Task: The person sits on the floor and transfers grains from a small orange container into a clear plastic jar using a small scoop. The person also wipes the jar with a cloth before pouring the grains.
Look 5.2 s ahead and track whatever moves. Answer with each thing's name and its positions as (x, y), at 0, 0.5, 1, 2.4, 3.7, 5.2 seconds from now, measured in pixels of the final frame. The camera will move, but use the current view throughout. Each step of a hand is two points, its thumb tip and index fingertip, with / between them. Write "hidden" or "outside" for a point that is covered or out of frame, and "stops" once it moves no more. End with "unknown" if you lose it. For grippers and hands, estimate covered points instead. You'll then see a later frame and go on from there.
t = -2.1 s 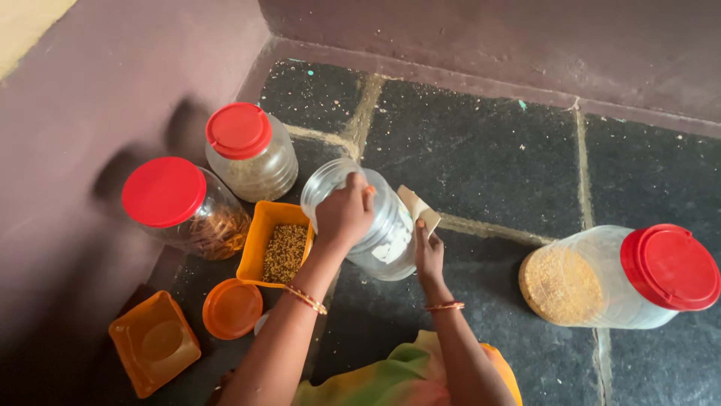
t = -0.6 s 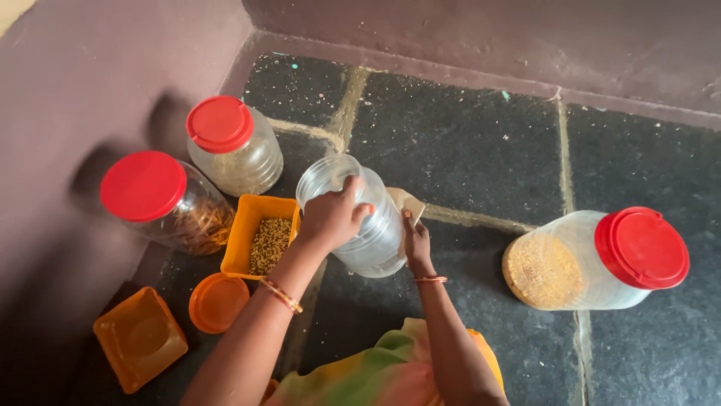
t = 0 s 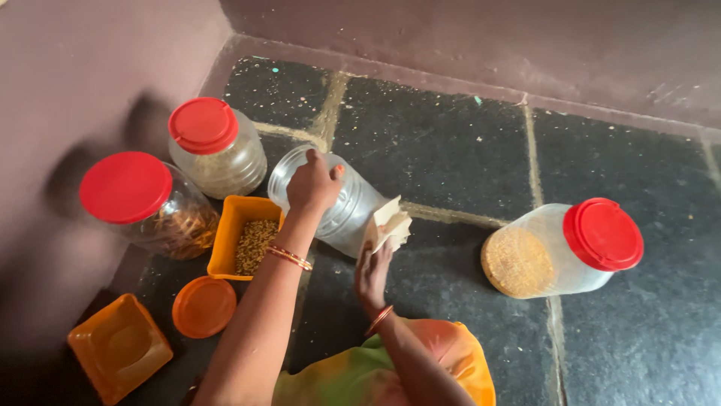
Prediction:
empty clear plastic jar: (332, 203) (337, 209) (333, 200) (333, 217) (353, 226) (342, 207)
off-white wiping cloth: (388, 226) (394, 218) (396, 214) (395, 212) (405, 218) (401, 205)
left hand: (340, 168)/(316, 165) (346, 185)/(329, 172) (343, 163)/(323, 158) (332, 197)/(319, 199) (363, 214)/(350, 206) (353, 190)/(341, 175)
right hand: (366, 247)/(377, 230) (399, 215)/(390, 217) (385, 228)/(390, 218) (399, 214)/(388, 212) (406, 219)/(396, 222) (398, 220)/(397, 216)

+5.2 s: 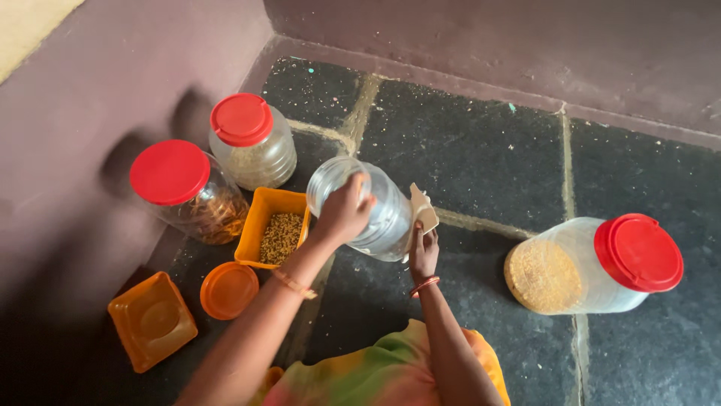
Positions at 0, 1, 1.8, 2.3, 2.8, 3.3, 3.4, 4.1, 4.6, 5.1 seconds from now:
empty clear plastic jar: (363, 211) (368, 217) (364, 251) (345, 262) (355, 287) (338, 258) (330, 251) (363, 272) (358, 241) (364, 271)
off-white wiping cloth: (422, 212) (423, 225) (430, 225) (431, 263) (435, 242) (412, 283) (415, 270) (406, 314) (422, 270) (446, 221)
left hand: (375, 195)/(364, 179) (382, 200)/(371, 197) (358, 276)/(345, 269) (307, 269)/(298, 272) (302, 302)/(299, 296) (290, 270)/(286, 270) (292, 269)/(289, 270) (297, 288)/(299, 286) (314, 287)/(312, 276) (328, 321)/(326, 303)
right hand: (418, 227)/(417, 223) (424, 228)/(413, 225) (438, 240)/(421, 233) (436, 254)/(415, 246) (439, 257)/(413, 250) (424, 261)/(406, 250) (430, 258)/(412, 247) (434, 248)/(411, 237) (443, 253)/(427, 238) (455, 244)/(432, 233)

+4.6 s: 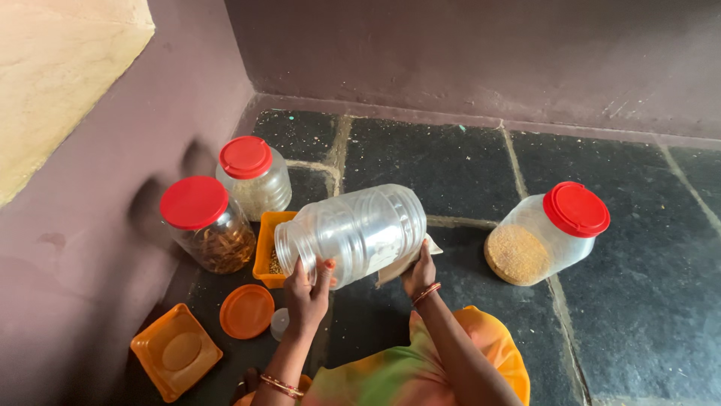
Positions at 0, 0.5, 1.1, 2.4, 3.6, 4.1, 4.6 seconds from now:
empty clear plastic jar: (354, 235) (364, 255) (368, 234) (372, 247) (360, 245) (352, 235) (352, 258)
off-white wiping cloth: (409, 259) (421, 213) (408, 267) (372, 206) (362, 203) (364, 189) (356, 202)
left hand: (328, 263)/(323, 260) (345, 281)/(340, 273) (344, 261)/(341, 258) (397, 274)/(394, 270) (381, 280)/(378, 258) (371, 249)/(359, 248) (358, 256)/(352, 240)
right hand: (424, 240)/(408, 233) (432, 230)/(412, 225) (424, 235)/(406, 229) (401, 199)/(380, 201) (381, 214)/(372, 208) (383, 199)/(375, 198) (371, 205)/(362, 201)

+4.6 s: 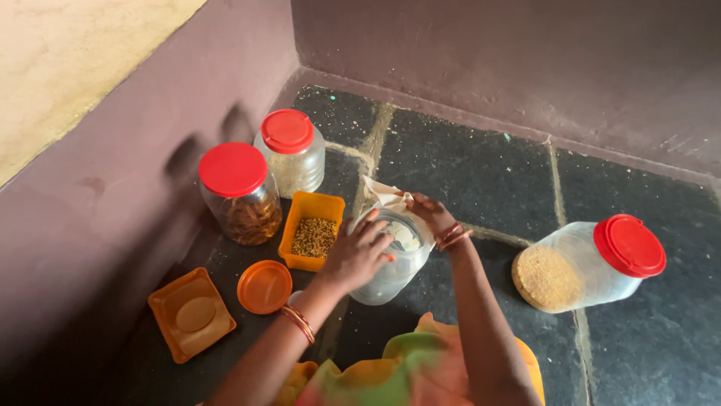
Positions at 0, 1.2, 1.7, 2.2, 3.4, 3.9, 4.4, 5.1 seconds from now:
empty clear plastic jar: (386, 255) (397, 248) (384, 226) (392, 226) (382, 219) (377, 216) (375, 217) (369, 225)
off-white wiping cloth: (391, 197) (412, 194) (405, 179) (383, 180) (395, 175) (380, 174) (367, 176) (387, 181)
left hand: (393, 255)/(388, 237) (405, 257)/(405, 252) (407, 238)/(407, 224) (399, 229)/(389, 224) (394, 229)/(389, 228) (401, 228)/(395, 230) (398, 230)/(392, 229) (429, 312)/(430, 291)
right hand: (407, 203)/(397, 198) (428, 208)/(421, 197) (416, 193)/(413, 179) (405, 182)/(394, 174) (407, 191)/(403, 175) (396, 196)/(386, 172) (389, 191)/(380, 179) (397, 199)/(393, 179)

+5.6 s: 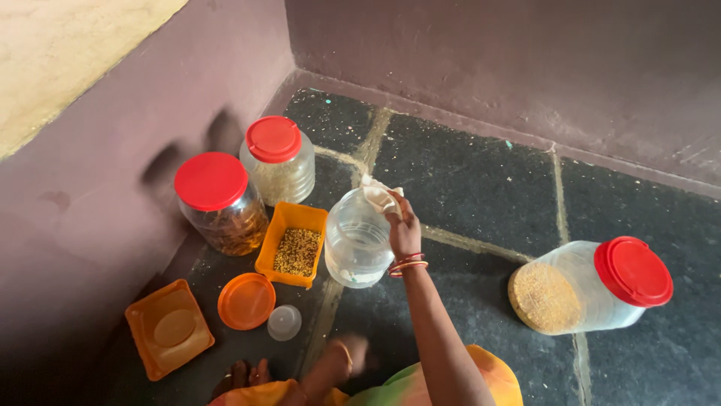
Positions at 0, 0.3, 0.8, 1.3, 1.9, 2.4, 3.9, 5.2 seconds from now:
empty clear plastic jar: (360, 238) (364, 239) (365, 232) (368, 233) (372, 234) (370, 232) (380, 231) (362, 268)
off-white wiping cloth: (381, 195) (375, 197) (407, 220) (411, 215) (421, 215) (417, 206) (345, 194) (388, 247)
left hand: (385, 304)/(384, 301) (371, 252)/(361, 227) (375, 251)/(372, 235) (359, 243)/(361, 238) (388, 257)/(395, 253) (391, 252)/(396, 252) (352, 222)/(329, 190) (383, 271)/(385, 254)
right hand: (389, 213)/(386, 193) (393, 208)/(386, 197) (399, 245)/(398, 232) (413, 236)/(407, 228) (413, 234)/(412, 223) (421, 222)/(413, 212) (455, 226)/(433, 215) (401, 253)/(405, 246)

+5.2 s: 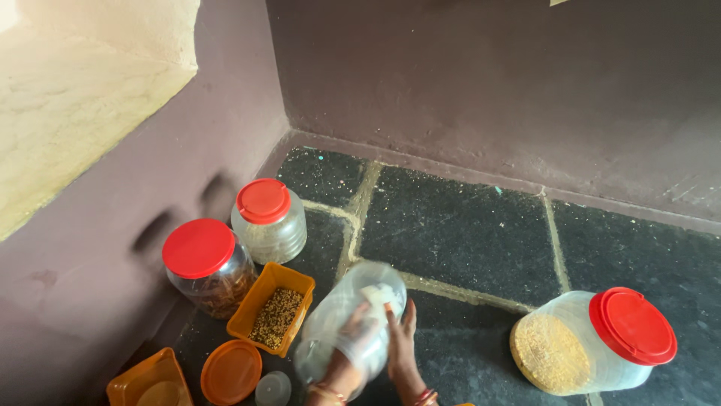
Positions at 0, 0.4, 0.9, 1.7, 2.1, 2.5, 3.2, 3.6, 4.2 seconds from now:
empty clear plastic jar: (351, 327) (351, 321) (347, 310) (356, 319) (391, 322) (362, 332) (363, 326) (367, 327) (359, 332)
off-white wiping cloth: (379, 302) (371, 305) (359, 302) (376, 283) (405, 307) (386, 288) (384, 286) (387, 296) (377, 298)
left hand: (374, 329)/(376, 309) (363, 319)/(375, 314) (376, 313)/(380, 304) (370, 291)/(372, 277) (401, 343)/(400, 325) (383, 292)/(382, 278) (370, 285)/(376, 273) (404, 308)/(397, 296) (386, 294)/(385, 289)
right hand: (392, 309)/(398, 298) (384, 320)/(377, 318) (389, 323)/(358, 319) (379, 307)/(413, 303) (417, 283)/(440, 276) (400, 292)/(407, 282) (408, 290)/(405, 285) (422, 290)/(410, 281) (394, 292)/(405, 284)

